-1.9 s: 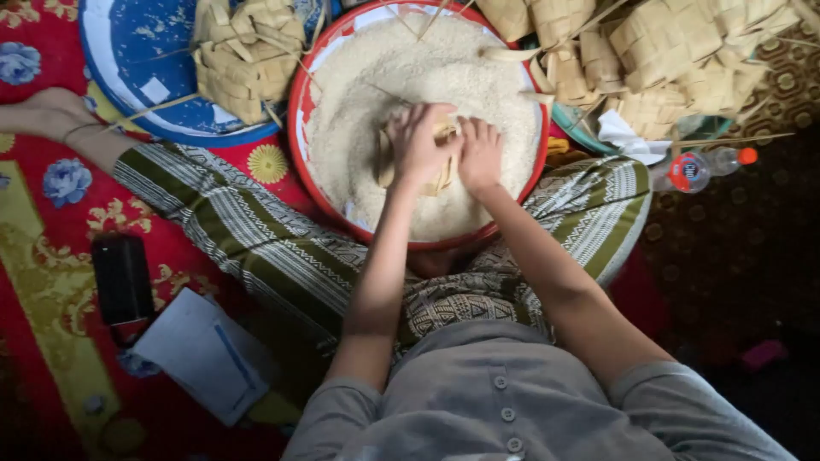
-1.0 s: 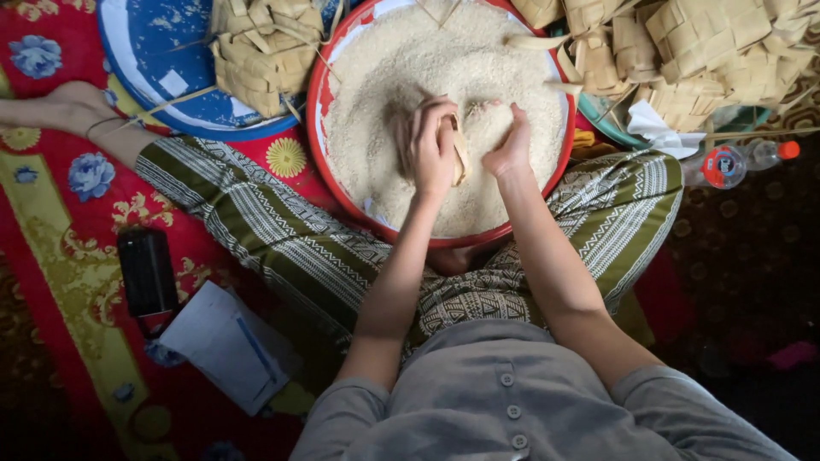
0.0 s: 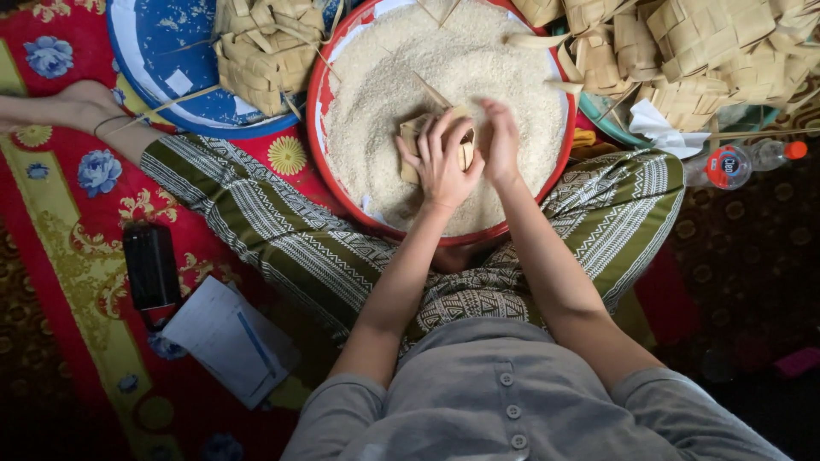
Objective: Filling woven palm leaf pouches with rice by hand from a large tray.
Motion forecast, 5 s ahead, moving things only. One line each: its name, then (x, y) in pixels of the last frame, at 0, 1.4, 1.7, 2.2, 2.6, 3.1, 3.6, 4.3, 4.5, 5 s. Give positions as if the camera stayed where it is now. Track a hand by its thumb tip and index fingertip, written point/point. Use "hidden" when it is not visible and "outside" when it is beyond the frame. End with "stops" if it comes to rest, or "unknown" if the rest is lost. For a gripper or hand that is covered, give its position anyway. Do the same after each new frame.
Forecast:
right hand: (494, 106)/(478, 101) (527, 109)/(501, 111) (532, 94)/(508, 97) (503, 92)/(479, 105) (515, 113)/(496, 106) (523, 87)/(496, 95) (516, 103)/(502, 102) (526, 89)/(503, 93) (483, 103)/(461, 111) (499, 115)/(493, 111)

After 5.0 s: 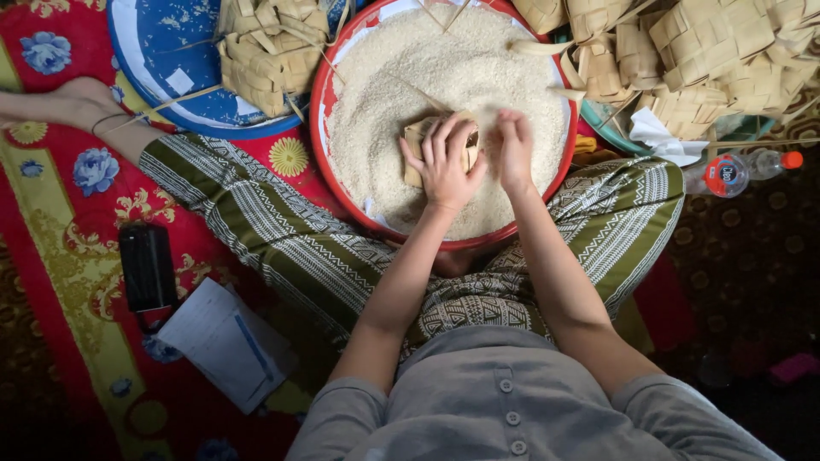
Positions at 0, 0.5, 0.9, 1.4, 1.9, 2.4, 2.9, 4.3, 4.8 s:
right hand: (501, 119)/(496, 114) (529, 91)/(510, 87) (498, 98)/(484, 91) (517, 117)/(503, 114) (518, 94)/(484, 99) (499, 107)/(495, 98) (519, 112)/(509, 105) (522, 107)/(510, 99) (481, 111)/(465, 113)

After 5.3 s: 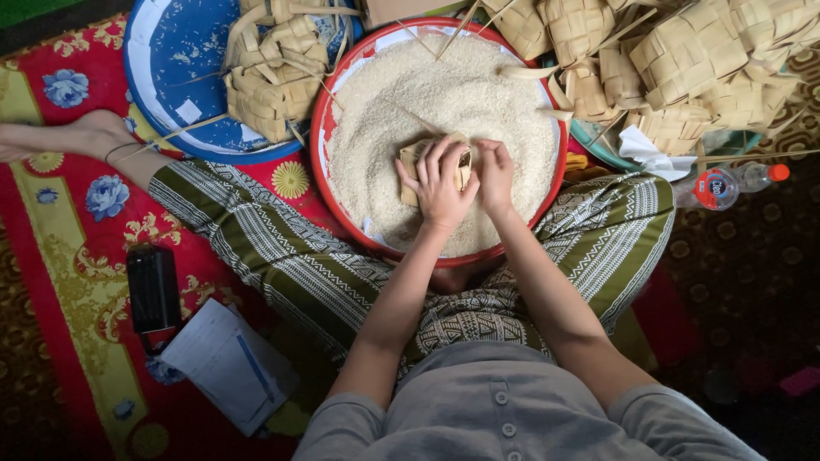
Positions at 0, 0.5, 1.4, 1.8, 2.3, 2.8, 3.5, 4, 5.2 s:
right hand: (481, 145)/(473, 140) (516, 116)/(499, 113) (520, 142)/(507, 136) (518, 113)/(496, 113) (508, 128)/(492, 124) (513, 138)/(508, 134) (493, 124)/(483, 117) (510, 133)/(500, 127) (525, 139)/(504, 137)

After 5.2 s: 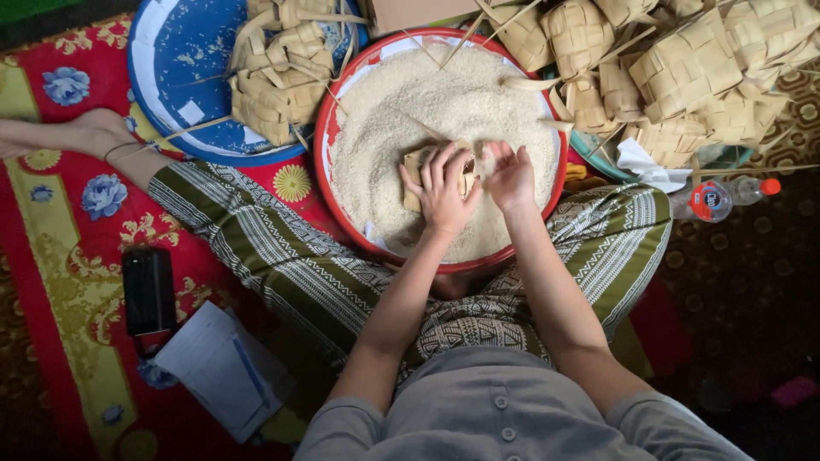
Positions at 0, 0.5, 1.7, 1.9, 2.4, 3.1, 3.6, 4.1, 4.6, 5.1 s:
right hand: (524, 147)/(504, 145) (477, 132)/(452, 135) (473, 139)/(457, 135) (482, 135)/(467, 136) (537, 145)/(525, 139) (498, 127)/(471, 138) (516, 142)/(504, 143) (530, 144)/(515, 142) (472, 137)/(453, 140) (497, 147)/(487, 140)

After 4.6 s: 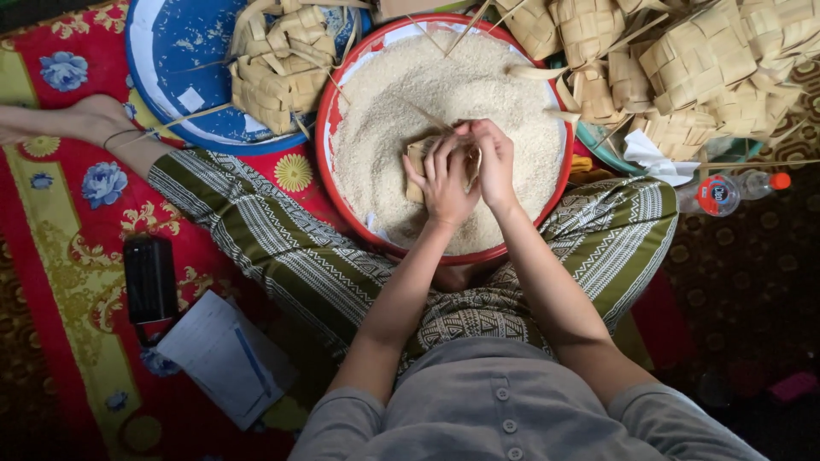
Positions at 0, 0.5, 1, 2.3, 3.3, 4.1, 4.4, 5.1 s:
right hand: (477, 125)/(458, 129) (502, 136)/(492, 129) (515, 112)/(490, 114) (515, 116)/(498, 113) (512, 134)/(504, 130) (491, 141)/(488, 131) (496, 143)/(489, 133) (473, 130)/(458, 125)

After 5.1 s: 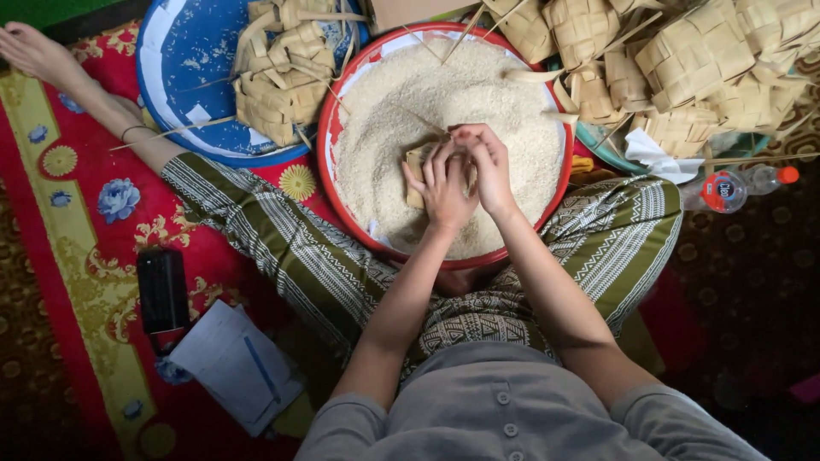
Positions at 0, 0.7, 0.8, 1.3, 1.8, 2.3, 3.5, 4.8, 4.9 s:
right hand: (469, 134)/(455, 130) (499, 142)/(497, 137) (504, 141)/(500, 138) (488, 126)/(469, 128) (514, 131)/(507, 129) (517, 141)/(504, 137) (533, 128)/(528, 127) (480, 133)/(468, 126) (491, 130)/(486, 122)

